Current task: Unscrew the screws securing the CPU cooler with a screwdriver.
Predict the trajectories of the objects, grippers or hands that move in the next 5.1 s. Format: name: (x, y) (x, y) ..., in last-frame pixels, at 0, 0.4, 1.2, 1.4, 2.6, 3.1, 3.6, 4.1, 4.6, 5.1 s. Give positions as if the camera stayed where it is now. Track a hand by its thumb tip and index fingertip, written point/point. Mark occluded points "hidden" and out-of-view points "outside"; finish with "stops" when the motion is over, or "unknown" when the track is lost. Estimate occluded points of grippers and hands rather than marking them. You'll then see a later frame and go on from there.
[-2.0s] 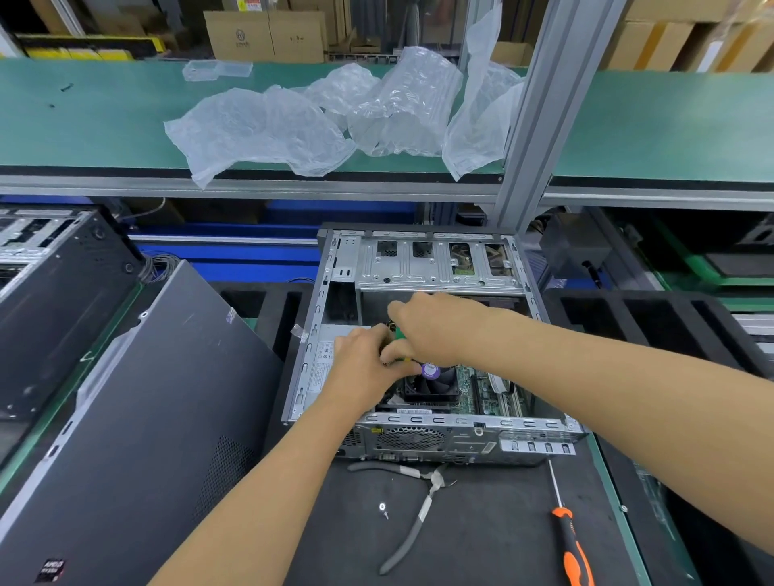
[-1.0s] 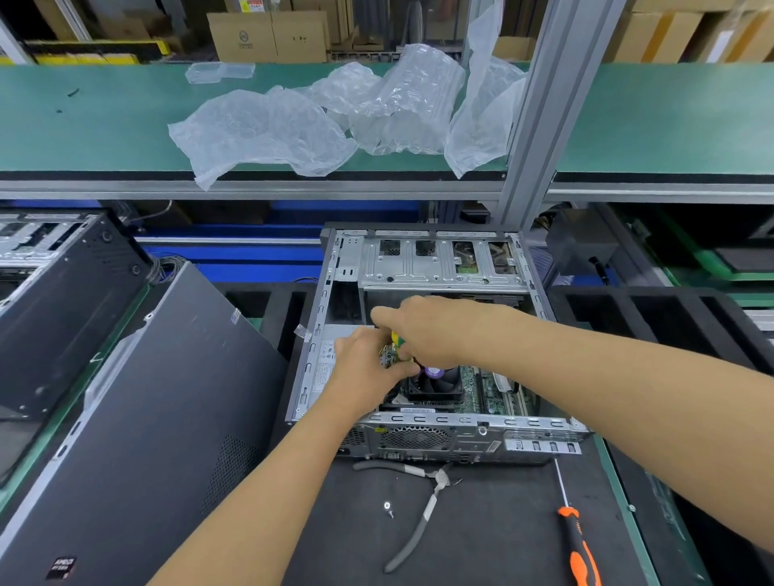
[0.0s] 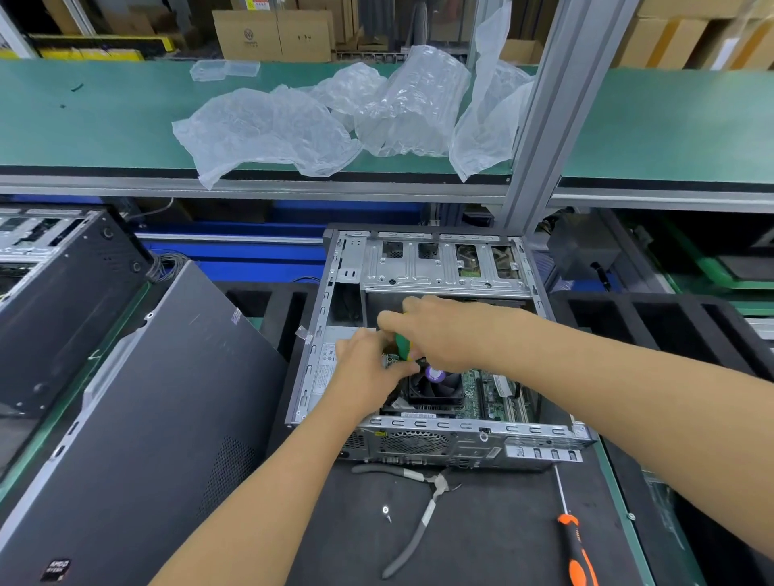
green and yellow screwdriver: (402, 346) (406, 350) (408, 344) (407, 334) (403, 340) (406, 336) (408, 334) (384, 324) (343, 312) (358, 322)
left hand: (418, 357)/(409, 355) (418, 357)/(410, 352) (421, 362)/(413, 351) (427, 360)/(396, 362) (426, 368)/(402, 360) (429, 367)/(398, 359) (429, 366)/(400, 356) (406, 328)/(396, 332) (355, 305)/(353, 329) (375, 315)/(367, 326)
right hand: (415, 352)/(398, 332) (420, 349)/(401, 335) (424, 348)/(407, 332) (401, 357)/(415, 323) (395, 358)/(400, 331) (402, 353)/(408, 319) (401, 352)/(406, 323) (407, 337)/(416, 313) (405, 345)/(411, 335) (388, 357)/(383, 340)

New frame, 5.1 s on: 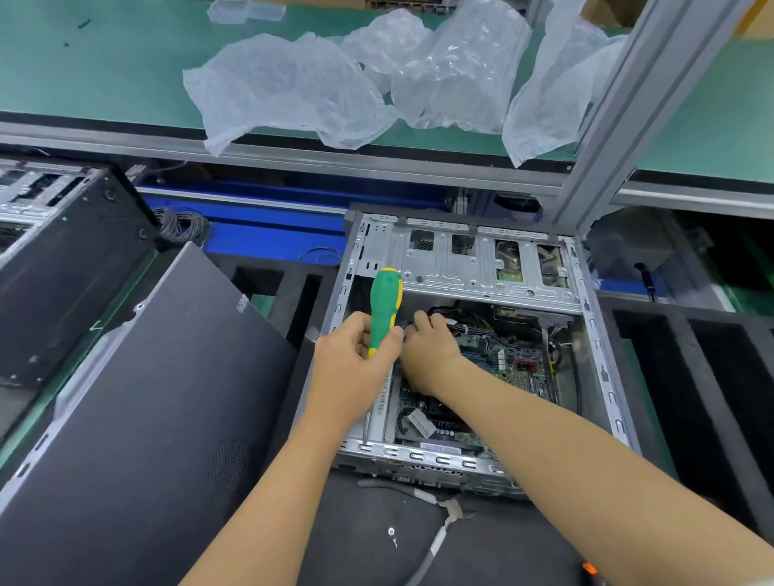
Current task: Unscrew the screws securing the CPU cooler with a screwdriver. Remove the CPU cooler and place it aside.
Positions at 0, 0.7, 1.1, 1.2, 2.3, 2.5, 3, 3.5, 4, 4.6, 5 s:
green and yellow screwdriver: (380, 335) (383, 334) (378, 331) (378, 332) (241, 321) (196, 316) (93, 304) (71, 301) (74, 301) (71, 300) (89, 299)
CPU cooler with black fan: (440, 414) (440, 414) (440, 414) (440, 414) (316, 389) (270, 381) (164, 367) (143, 359) (145, 360) (113, 331) (83, 321)
left hand: (401, 328)/(390, 339) (401, 330)/(390, 348) (396, 329)/(385, 348) (397, 329)/(385, 349) (257, 317)/(241, 338) (214, 313)/(197, 333) (111, 301)/(90, 321) (85, 296)/(69, 318) (89, 297)/(76, 315) (88, 297)/(72, 316) (100, 296)/(90, 318)
right hand: (407, 362)/(403, 340) (402, 354)/(410, 350) (396, 346)/(406, 352) (396, 344)/(407, 349) (322, 403)/(318, 333) (286, 399)/(290, 330) (195, 383)/(204, 323) (179, 386)/(187, 318) (182, 383)/(186, 318) (147, 354)/(181, 293) (160, 302)/(195, 282)

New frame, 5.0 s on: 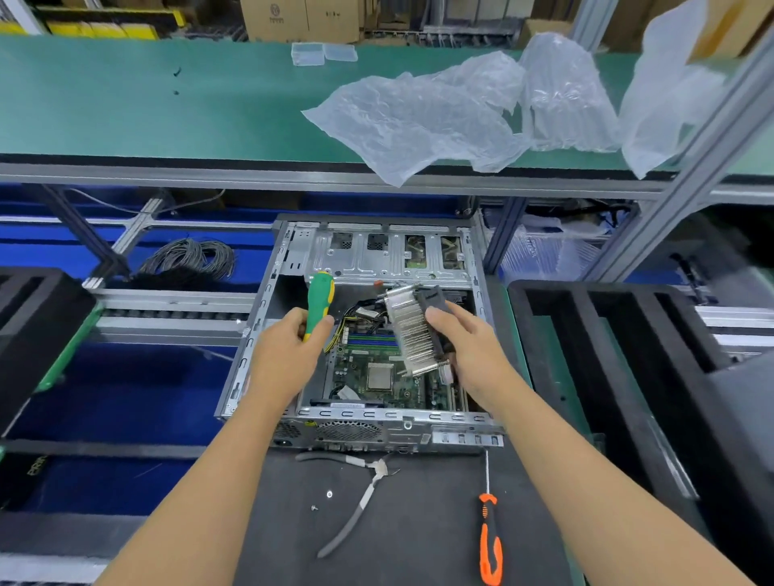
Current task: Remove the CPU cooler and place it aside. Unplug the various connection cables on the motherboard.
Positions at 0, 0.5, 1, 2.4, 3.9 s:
green and yellow screwdriver: (316, 319) (352, 312) (565, 372) (527, 463) (508, 482)
CPU cooler with black fan: (417, 327) (561, 341) (615, 397) (576, 389) (582, 392)
left hand: (328, 315)/(317, 336) (371, 305)/(365, 329) (592, 368)/(571, 392) (549, 463)/(525, 454) (417, 303)/(429, 314)
right hand: (425, 311)/(422, 294) (600, 337)/(562, 327) (645, 378)/(617, 392) (559, 386)/(564, 404) (517, 332)/(518, 331)

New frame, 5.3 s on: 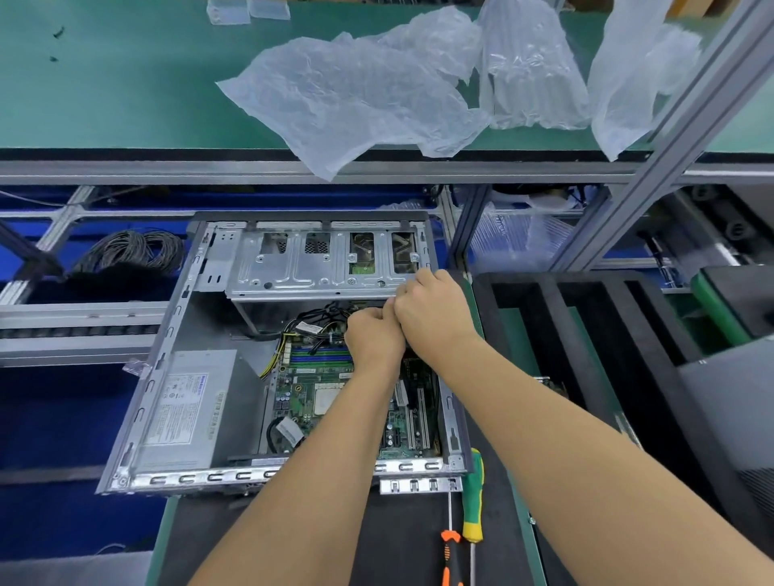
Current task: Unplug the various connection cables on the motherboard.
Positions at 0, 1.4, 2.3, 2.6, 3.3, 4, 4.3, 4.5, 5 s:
black SATA cable with white tag: (402, 393) (406, 395) (402, 393) (401, 393) (407, 393) (410, 407) (395, 421) (370, 411) (369, 402)
left hand: (389, 314)/(388, 335) (339, 395)/(348, 390) (373, 348)/(382, 341) (379, 348)/(383, 340) (387, 350)/(394, 342) (388, 365)/(396, 351) (383, 388)/(393, 376) (367, 384)/(379, 370) (363, 353)/(362, 348)
right hand: (410, 307)/(406, 310) (417, 310)/(409, 301) (418, 307)/(409, 302) (418, 307)/(407, 300) (417, 306)/(407, 298) (421, 307)/(408, 299) (421, 311)/(408, 300) (420, 312)/(408, 300) (357, 356)/(391, 400)

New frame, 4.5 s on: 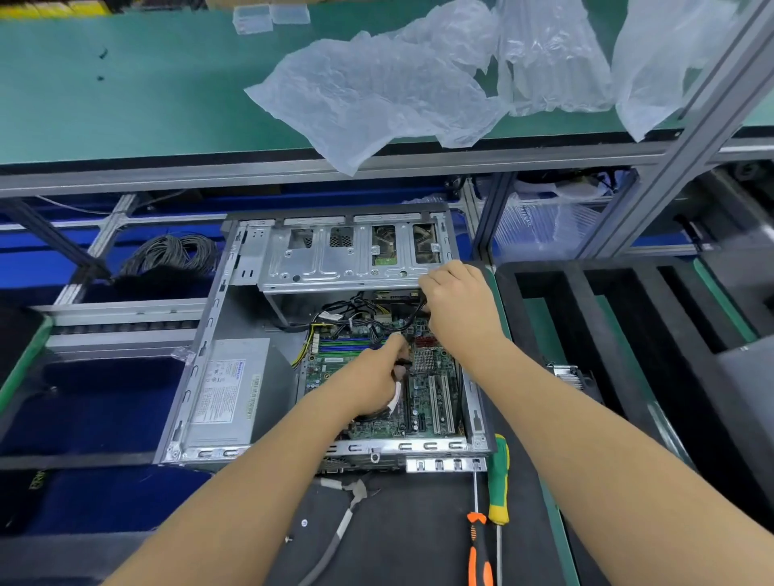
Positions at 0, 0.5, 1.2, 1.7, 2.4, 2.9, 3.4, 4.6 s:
black SATA cable with white tag: (395, 395) (386, 443) outside (773, 551) (587, 435) (552, 428) (558, 436) (558, 436)
left hand: (392, 370)/(403, 357) (387, 338)/(386, 333) (528, 393)/(497, 421) (584, 389)/(573, 396) (448, 336)/(454, 349) (446, 341)/(448, 355) (407, 318)/(405, 320) (425, 301)/(435, 325)
right hand: (441, 299)/(429, 288) (381, 338)/(414, 381) (557, 399)/(518, 405) (570, 453)/(569, 441) (531, 433)/(562, 410) (509, 425)/(541, 397) (513, 351)/(523, 329) (402, 291)/(426, 272)

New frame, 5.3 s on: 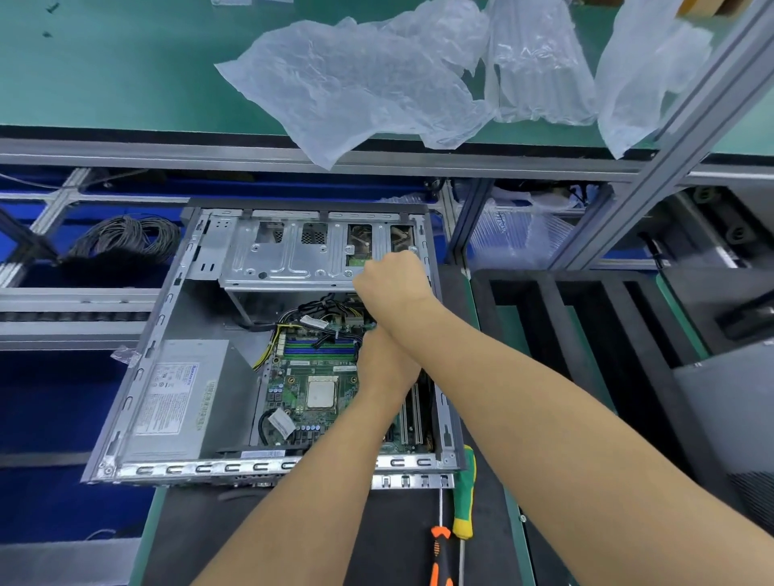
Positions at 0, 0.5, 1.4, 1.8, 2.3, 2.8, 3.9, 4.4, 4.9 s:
black and yellow power cable bundle: (314, 321) (291, 326) (282, 326) stops
black looped power cable with white tag: (281, 423) (281, 423) hidden hidden (287, 429) (287, 379) stops
left hand: (406, 343)/(406, 353) (369, 342)/(381, 367) (348, 397)/(315, 420) (339, 414)/(323, 407) (332, 394)/(321, 388) (438, 425)/(432, 418) (418, 403)/(433, 419) stops
right hand: (398, 289)/(386, 305) (376, 300)/(400, 294) (417, 363)/(407, 358) (455, 353)/(438, 341) (447, 351)/(433, 343) (414, 312)/(412, 307) (413, 308)/(409, 315) stops

